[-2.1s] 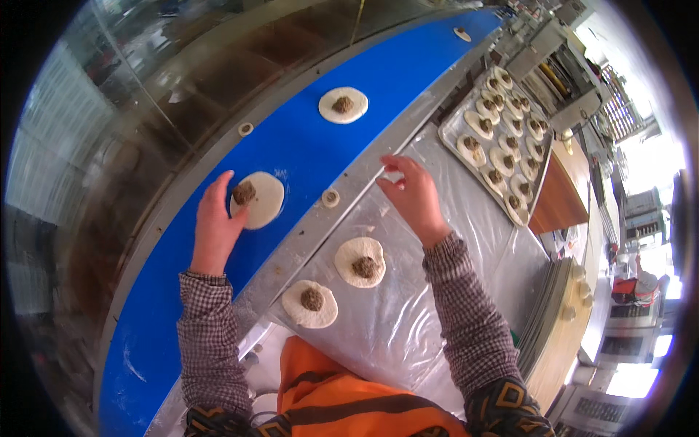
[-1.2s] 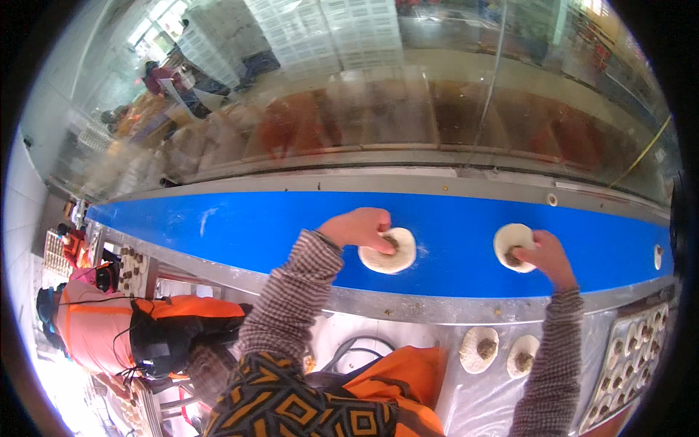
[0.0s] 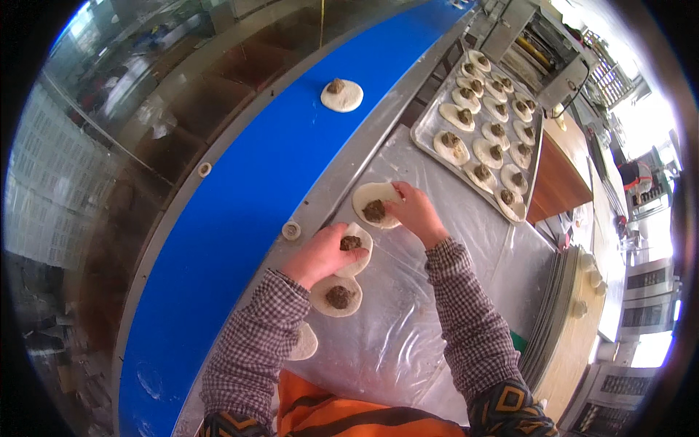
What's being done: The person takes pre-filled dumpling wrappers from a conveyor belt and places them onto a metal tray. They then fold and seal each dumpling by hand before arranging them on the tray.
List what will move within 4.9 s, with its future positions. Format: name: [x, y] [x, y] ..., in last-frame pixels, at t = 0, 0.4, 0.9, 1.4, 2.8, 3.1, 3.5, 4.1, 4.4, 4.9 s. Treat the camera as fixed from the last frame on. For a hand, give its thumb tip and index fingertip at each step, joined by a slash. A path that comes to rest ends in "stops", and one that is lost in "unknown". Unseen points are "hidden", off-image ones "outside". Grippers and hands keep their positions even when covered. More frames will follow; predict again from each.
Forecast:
round dough wrapper with filling: [342, 95] [301, 127] [249, 205] [199, 300] [399, 172] stops
round dough wrapper with filling: hidden hidden hidden [463, 27] [463, 27] [463, 27] [463, 27] [463, 27] [463, 27] [273, 163]
left hand: [360, 249]/[348, 233] [301, 131]/[288, 120] [258, 209]/[252, 198] [207, 278]/[194, 262] [302, 293]/[303, 279] [311, 307]/[313, 295] [287, 343]/[293, 334] [307, 339]/[311, 330] [299, 211]/[300, 191] [268, 156]/[262, 153]
right hand: [388, 204]/[392, 183] [371, 155]/[370, 144] [377, 222]/[372, 212] [393, 244]/[390, 233] [406, 179]/[413, 173] [416, 211]/[417, 204] [431, 203]/[434, 195] [403, 177]/[408, 175] [429, 196]/[431, 186] [461, 265]/[459, 257]

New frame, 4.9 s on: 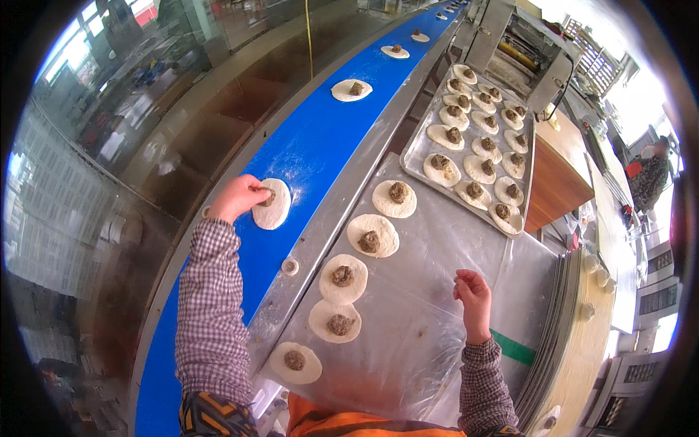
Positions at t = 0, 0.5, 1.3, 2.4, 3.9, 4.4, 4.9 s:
round dough wrapper with filling: [271, 203] [205, 288] [163, 369] [359, 401] [347, 381] stops
round dough wrapper with filling: [352, 90] [352, 90] [271, 212] [397, 354] [391, 348] stops
round dough wrapper with filling: [419, 37] [419, 37] [419, 37] [419, 37] [202, 331] [174, 381] [212, 376]
round dough wrapper with filling: hidden hidden [404, 37] [404, 37] [404, 37] [404, 37] [297, 181]
left hand: [268, 194]/[263, 190] [222, 266]/[208, 255] [191, 379]/[175, 369] [366, 398]/[374, 372] [211, 318]/[198, 304] [194, 389]/[186, 379] [222, 404]/[203, 397]
right hand: [459, 281]/[457, 273] [429, 267]/[426, 260] [257, 211]/[278, 194] [392, 357]/[399, 340] [428, 315]/[428, 308] [351, 147]/[343, 130] [295, 189]/[304, 173]

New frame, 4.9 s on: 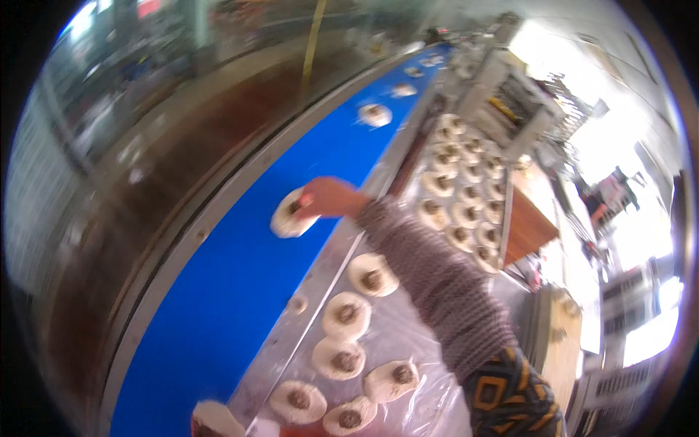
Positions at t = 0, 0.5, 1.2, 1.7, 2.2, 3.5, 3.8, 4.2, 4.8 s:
round dough wrapper with filling: [216, 421] [257, 434] [348, 395] [398, 344] [392, 344] stops
round dough wrapper with filling: [295, 213] [247, 284] [366, 327] [413, 307] [417, 312] stops
round dough wrapper with filling: [375, 115] [375, 115] [375, 115] [375, 115] [221, 361] outside [434, 305] [426, 277] [418, 276]
round dough wrapper with filling: [403, 90] [403, 90] [403, 90] [403, 90] [403, 90] [321, 360] [452, 253] [439, 257] [440, 257]
round dough wrapper with filling: hidden hidden hidden [417, 90] [417, 90] [417, 90] [417, 90] [417, 90] [275, 221]
left hand: outside outside/[229, 412] [342, 395]/[341, 372] [399, 333]/[396, 317] [213, 327]/[198, 310] [179, 422]/[185, 404] [412, 292]/[420, 278] [420, 272]/[416, 256] [277, 220]/[263, 209]
right hand: [296, 222]/[303, 206] [242, 280]/[244, 253] [376, 324]/[349, 292] [426, 309]/[433, 290] [384, 261]/[380, 249] [289, 345]/[278, 304] [441, 248]/[439, 230] [444, 264]/[451, 253] [403, 237]/[400, 229]

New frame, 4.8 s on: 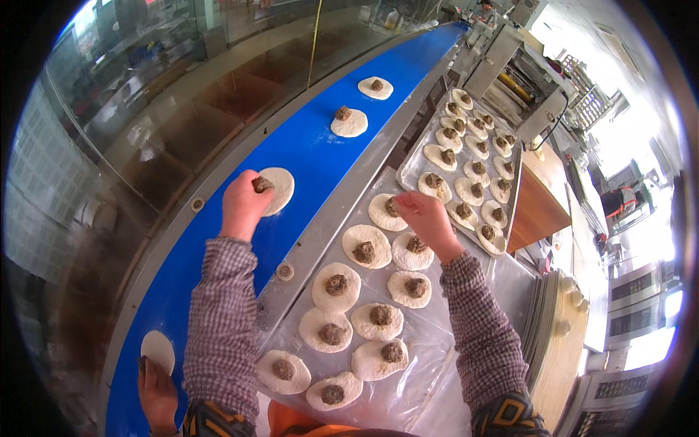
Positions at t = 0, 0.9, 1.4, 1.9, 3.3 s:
round dough wrapper with filling: [273, 190] [179, 315] [158, 395] [430, 298] [414, 389]
round dough wrapper with filling: [348, 122] [272, 210] [277, 303] [490, 260] [508, 318]
left hand: [270, 188]/[258, 178] [182, 320]/[166, 299] [136, 369]/[128, 348] [447, 308]/[449, 284] [444, 410]/[446, 388]
right hand: [398, 208]/[396, 199] [272, 207]/[286, 185] [257, 295]/[256, 256] [496, 254]/[489, 242] [448, 402]/[452, 393]

